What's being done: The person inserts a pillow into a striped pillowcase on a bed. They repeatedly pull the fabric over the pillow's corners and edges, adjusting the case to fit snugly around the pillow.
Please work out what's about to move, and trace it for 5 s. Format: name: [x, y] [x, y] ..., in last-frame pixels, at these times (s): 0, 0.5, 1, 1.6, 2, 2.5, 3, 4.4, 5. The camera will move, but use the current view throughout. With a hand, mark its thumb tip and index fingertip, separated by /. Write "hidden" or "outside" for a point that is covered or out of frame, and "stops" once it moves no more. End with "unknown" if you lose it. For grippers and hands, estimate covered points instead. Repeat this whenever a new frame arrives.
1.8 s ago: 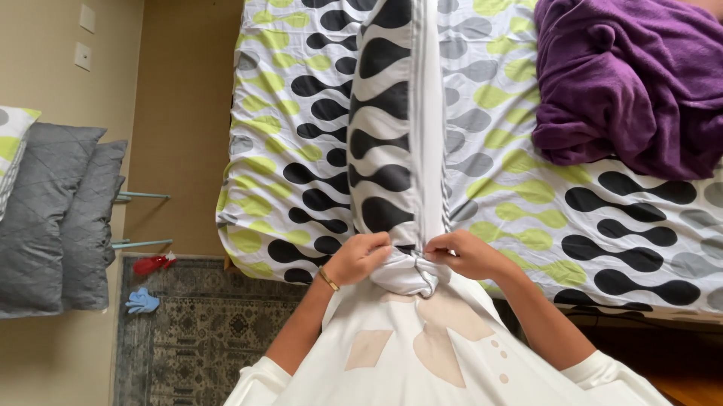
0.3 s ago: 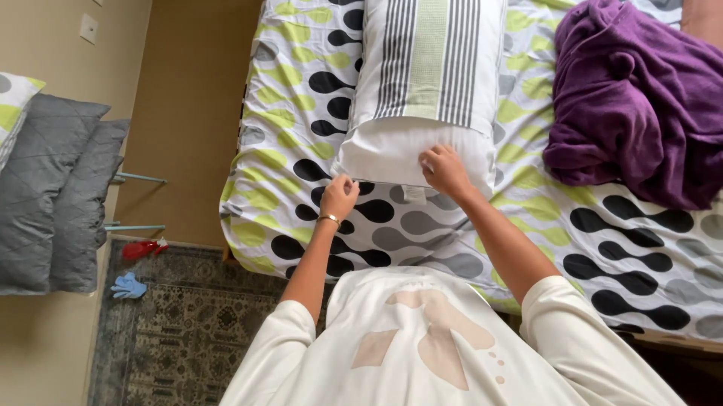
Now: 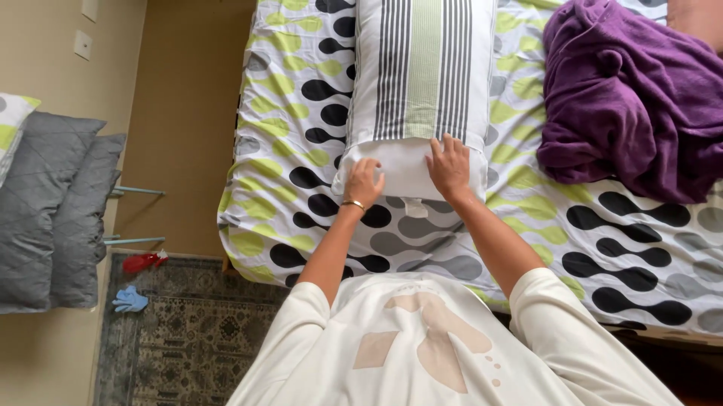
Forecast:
striped and patterned pillowcase: [423, 65] [423, 61] [426, 59] [422, 84] [427, 84] [432, 93] [424, 93] [442, 104] [433, 91]
white pillow: [407, 169] [409, 178] [414, 184] [416, 208] [414, 214] [417, 221] [432, 213] [413, 225] [405, 206]
left hand: [381, 176]/[379, 167] [388, 155]/[387, 138] [387, 144]/[392, 143] [381, 192]/[395, 188] [385, 188]/[401, 182] [381, 203]/[396, 202] [421, 199]/[422, 185] [407, 208]/[406, 201] [348, 181]/[350, 181]
right hand: [427, 156]/[433, 138] [426, 149]/[432, 144] [443, 156]/[435, 158] [443, 178]/[439, 183] [444, 197]/[442, 202] [441, 202]/[440, 204] [471, 192]/[471, 188] [440, 224]/[443, 220] [434, 149]/[447, 142]

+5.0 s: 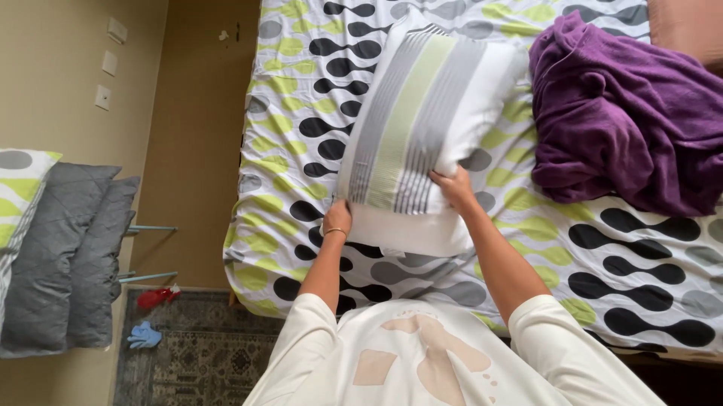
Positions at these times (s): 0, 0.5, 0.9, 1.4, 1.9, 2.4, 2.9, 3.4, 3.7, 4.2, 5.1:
striped and patterned pillowcase: [420, 118] [418, 102] [409, 102] [409, 114] [407, 128] [397, 128] [409, 81] [411, 89] [416, 92] [406, 124] [398, 158]
white pillow: [402, 230] [401, 215] [389, 215] [388, 230] [402, 250] [416, 239] [427, 213] [428, 211] [419, 224] [411, 273] [402, 312]
left hand: [345, 208]/[348, 208] [351, 205]/[354, 184] [353, 196]/[353, 194] [347, 213]/[351, 216] [357, 241]/[364, 242] [375, 215]/[369, 220] [421, 177]/[413, 185] [418, 187]/[414, 162] [405, 187]/[409, 185] [394, 244]/[395, 240] [385, 291]/[390, 293]
right hand: [425, 174]/[437, 166] [436, 181]/[436, 172] [389, 186]/[386, 183] [393, 208]/[390, 212] [404, 230]/[405, 232] [430, 196]/[459, 173] [446, 180]/[452, 166] [442, 172]/[434, 171] [436, 197]/[431, 196] [424, 235]/[416, 234] [418, 285]/[415, 287]

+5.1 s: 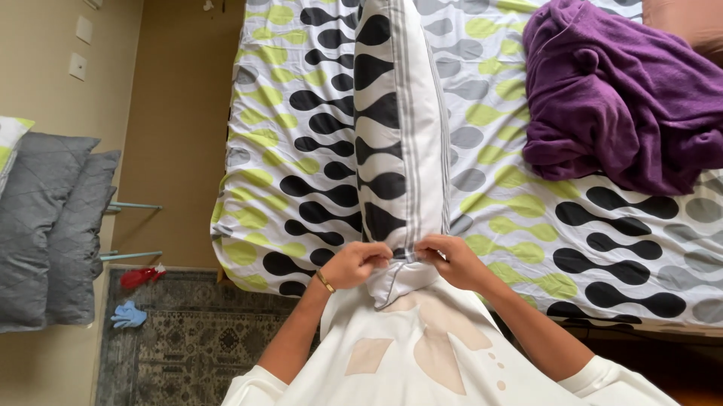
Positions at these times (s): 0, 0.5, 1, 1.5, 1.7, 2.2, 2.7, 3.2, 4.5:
striped and patterned pillowcase: [400, 126] [388, 132] [385, 139] [385, 108] [401, 93] [392, 94] [391, 94] [393, 96] [390, 104]
white pillow: [401, 281] [398, 287] [395, 285] [391, 243] [397, 228] [385, 212] [381, 211] [390, 213] [399, 223]
left hand: [383, 262]/[389, 263] [384, 274]/[394, 274] [387, 191]/[363, 195] [378, 121]/[372, 129] [353, 104]/[349, 113] [366, 195]/[368, 177] [365, 207]/[370, 181] [368, 191]/[368, 176] [361, 212]/[366, 212]
right hand: [418, 255]/[414, 257] [420, 268]/[418, 270] [431, 212]/[425, 217] [436, 149]/[433, 168] [416, 121]/[417, 142] [397, 196]/[398, 180] [388, 219]/[384, 188] [405, 179]/[403, 173] [429, 198]/[424, 191]

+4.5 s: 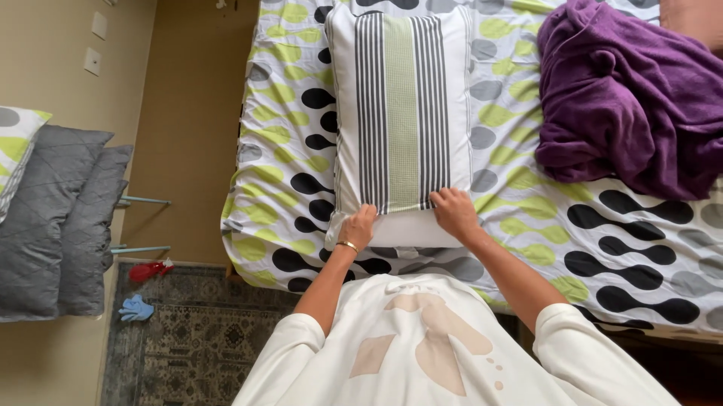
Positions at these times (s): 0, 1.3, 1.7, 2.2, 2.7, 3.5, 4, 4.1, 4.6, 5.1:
striped and patterned pillowcase: [401, 111] [405, 99] [430, 86] [416, 81] [415, 78] [412, 87] [416, 93] [419, 92] [415, 100] [414, 102]
white pillow: [407, 229] [414, 214] [423, 229] [418, 208] [413, 214] [418, 220] [412, 228] [415, 227] [419, 234] [419, 234]
left hand: [369, 217]/[374, 216] [399, 182]/[391, 160] [408, 200]/[408, 164] [396, 182]/[397, 167] [411, 176]/[414, 171] [406, 199]/[404, 169] [400, 189]/[403, 187] [403, 196]/[404, 196] [409, 203]/[412, 205] [412, 205]/[406, 205]
right hand: [438, 205]/[432, 197] [441, 160]/[454, 155] [403, 164]/[405, 164] [433, 191]/[431, 166] [427, 188]/[438, 160] [447, 174]/[439, 171] [442, 202]/[436, 204] [446, 196]/[440, 197] stops

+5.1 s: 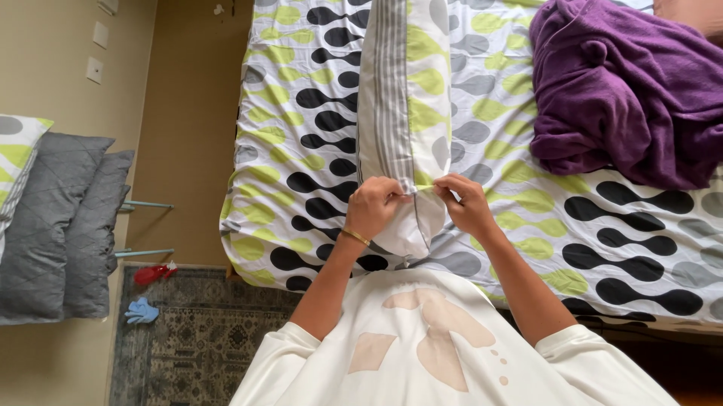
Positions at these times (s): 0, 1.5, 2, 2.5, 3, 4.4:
striped and patterned pillowcase: [404, 92] [411, 99] [401, 110] [397, 118] [399, 128] [397, 89]
white pillow: [413, 226] [413, 249] [406, 254] [408, 267] [407, 281] [401, 231]
left hand: [406, 197]/[399, 197] [406, 191]/[408, 197] [400, 204]/[400, 217] [405, 213]/[405, 225] [406, 238]/[403, 248] [380, 117]/[377, 134]
right hand: [437, 187]/[430, 189] [435, 210]/[431, 215] [421, 225]/[420, 216] [429, 246]/[430, 247] [430, 263]/[428, 266] [444, 150]/[436, 169]

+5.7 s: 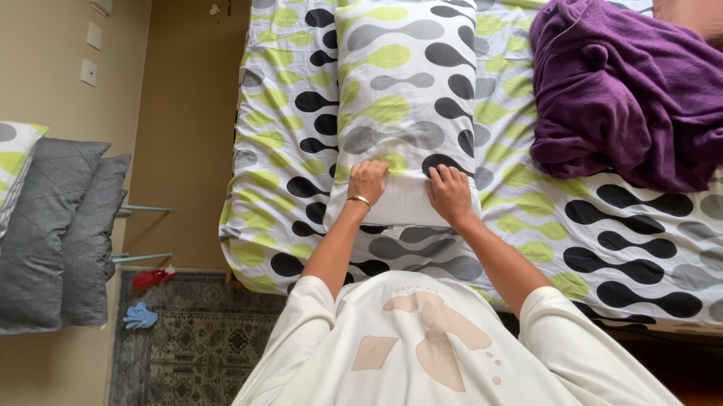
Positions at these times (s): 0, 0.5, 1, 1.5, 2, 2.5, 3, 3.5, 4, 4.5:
striped and patterned pillowcase: [407, 86] [407, 88] [406, 98] [406, 102] [408, 106] [409, 110] [407, 110] [408, 79] [413, 78] [402, 70]
white pillow: [402, 201] [405, 207] [407, 219] [400, 225] [400, 230] [399, 230] [396, 225] [409, 203] [400, 204] [385, 197]
left hand: [388, 171]/[386, 170] [382, 175]/[384, 177] [375, 191]/[383, 192] [383, 202]/[386, 201] [377, 209]/[381, 212] [376, 215]/[376, 213] [342, 183]/[339, 197] [400, 167]/[400, 180] [390, 166]/[394, 156] [367, 151]/[367, 154]
right hand: [429, 181]/[430, 166] [441, 184]/[433, 186] [442, 202]/[429, 201] [428, 209]/[423, 209] [431, 214]/[423, 213] [426, 218]/[422, 218] [430, 185]/[461, 171] [425, 163]/[433, 159] [415, 171]/[412, 162] [397, 165]/[395, 160]

